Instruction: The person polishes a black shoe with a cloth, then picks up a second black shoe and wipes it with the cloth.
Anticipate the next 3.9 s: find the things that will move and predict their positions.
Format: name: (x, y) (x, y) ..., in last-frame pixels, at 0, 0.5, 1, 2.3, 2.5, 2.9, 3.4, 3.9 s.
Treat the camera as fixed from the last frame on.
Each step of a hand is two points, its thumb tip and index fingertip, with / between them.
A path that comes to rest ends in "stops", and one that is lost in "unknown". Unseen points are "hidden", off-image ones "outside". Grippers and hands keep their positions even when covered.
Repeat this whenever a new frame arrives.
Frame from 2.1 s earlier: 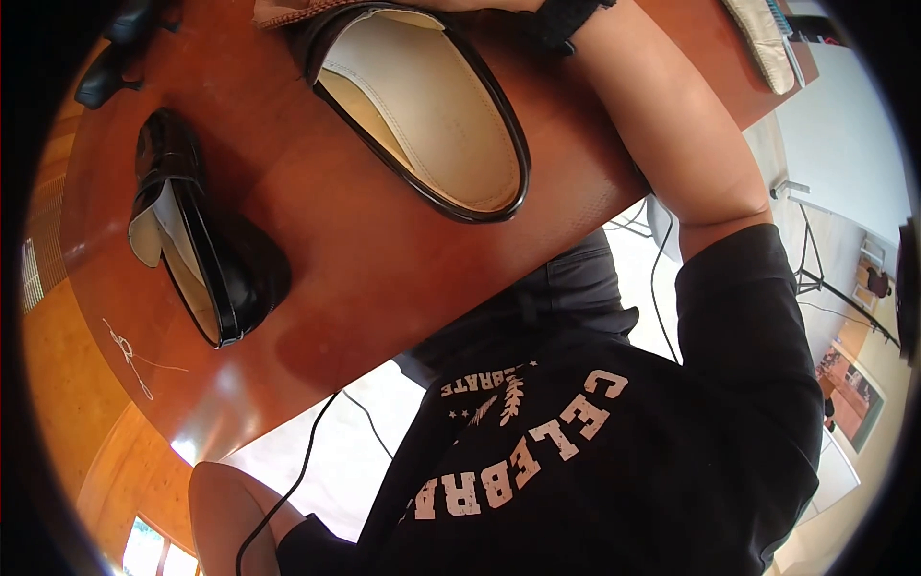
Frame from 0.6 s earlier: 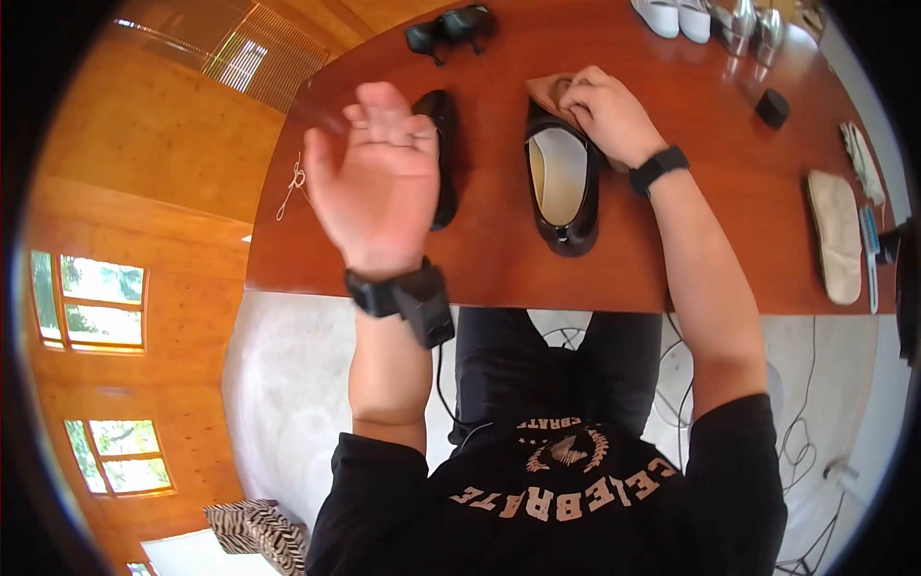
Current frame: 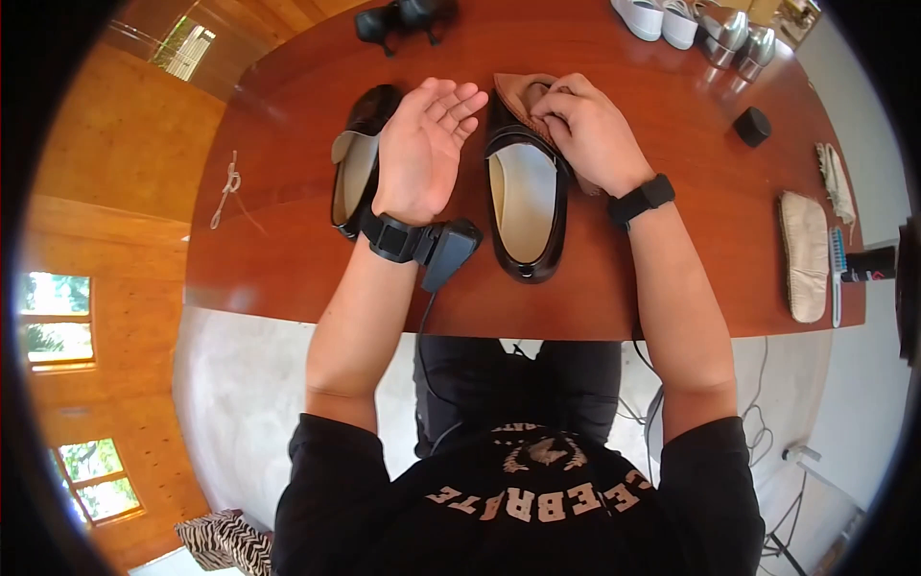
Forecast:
brown polishing cloth: (524, 96) (509, 96) (528, 94) (543, 86) (555, 99) (558, 96) (559, 88) (552, 79)
left hand: (421, 82)/(449, 86) (502, 129)/(497, 120) (523, 152)/(508, 124) (500, 166)/(505, 127) stops
right hand: (549, 115)/(541, 115) (539, 121)/(528, 110) (547, 123)/(541, 109) (548, 111)/(554, 112) (556, 129)/(560, 128) (561, 125)/(560, 121) (561, 119)/(561, 118) (569, 109)/(567, 105)

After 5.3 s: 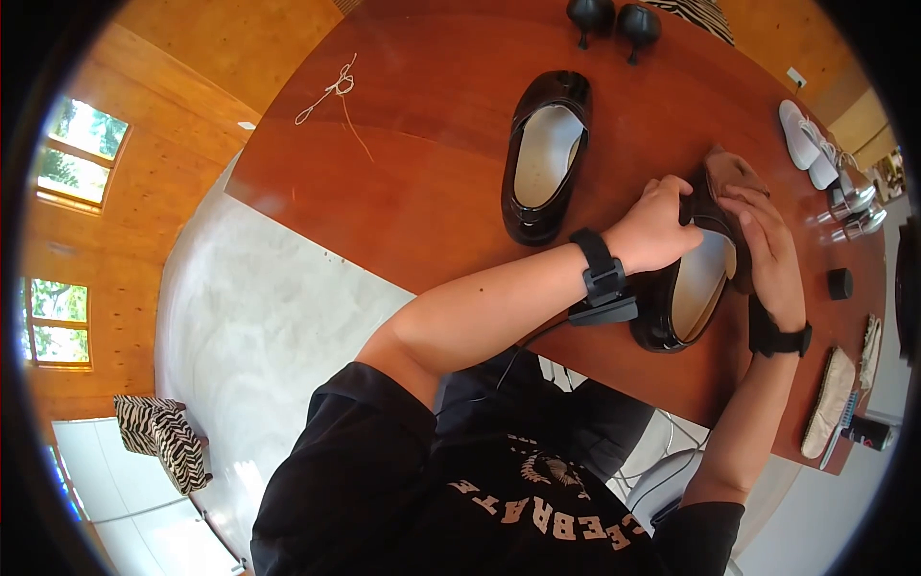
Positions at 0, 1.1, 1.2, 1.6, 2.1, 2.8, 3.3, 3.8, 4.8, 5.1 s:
brown polishing cloth: (728, 174) (748, 221) (750, 213) (754, 228) (750, 214) (742, 183) (740, 182) (754, 193) (754, 188) (751, 196)
left hand: (693, 234)/(680, 189) (693, 235)/(681, 192) (693, 234)/(682, 191) (694, 235)/(683, 192) (693, 235)/(683, 192) (694, 236)/(682, 191) (693, 235)/(683, 191) (693, 239)/(682, 192) (689, 252)/(682, 194) (694, 251)/(682, 193)
right hand: (744, 212)/(728, 201) (741, 226)/(745, 217) (743, 218)/(748, 210) (746, 224)/(752, 223) (739, 215)/(745, 213) (738, 215)/(740, 206) (736, 216)/(736, 204) (741, 222)/(744, 216) (738, 222)/(743, 218) (736, 232)/(740, 226)

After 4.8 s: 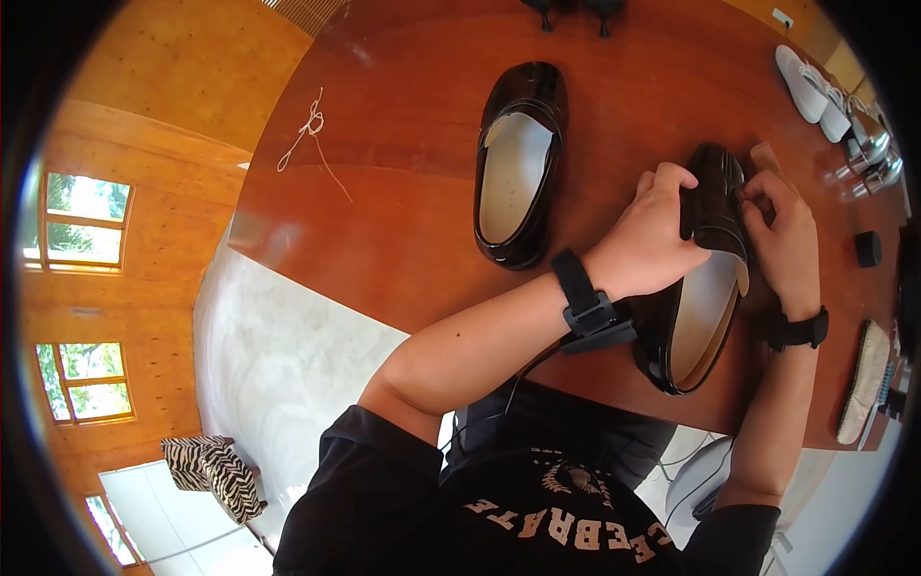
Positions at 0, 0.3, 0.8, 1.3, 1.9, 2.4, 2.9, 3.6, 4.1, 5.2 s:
brown polishing cloth: (764, 161) (761, 173) (733, 135) (720, 133) (757, 172) (756, 170) (769, 168) (771, 175) (756, 167) (757, 170)
right hand: (750, 204)/(755, 199) (748, 218)/(753, 210) (744, 199)/(739, 176) (751, 194)/(741, 159) (746, 210)/(756, 211) (745, 197)/(756, 203) (752, 195)/(763, 198) (750, 200)/(761, 204) (744, 197)/(755, 197) (744, 203)/(758, 206)

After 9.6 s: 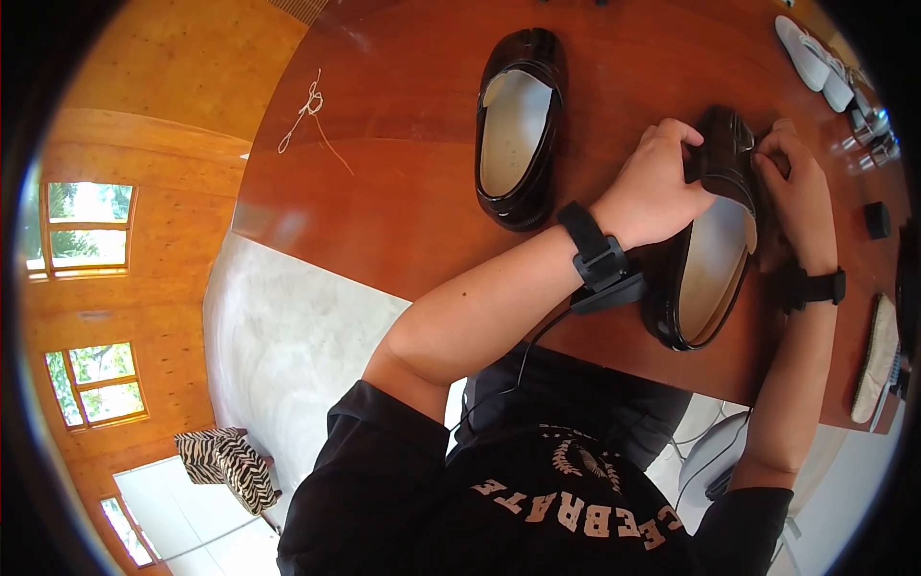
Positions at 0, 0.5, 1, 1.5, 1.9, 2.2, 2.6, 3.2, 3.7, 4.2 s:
brown polishing cloth: (781, 131) (781, 133) (780, 133) (746, 119) (771, 125) (732, 110) (753, 109) (748, 116) (757, 122) (767, 119)
right hand: (761, 157)/(768, 152) (761, 153)/(767, 155) (762, 153)/(768, 153) (747, 154)/(751, 151) (756, 154)/(760, 152) (746, 158)/(743, 142) (755, 151)/(750, 136) (752, 159)/(751, 147) (752, 162)/(749, 155) (751, 150)/(748, 130)

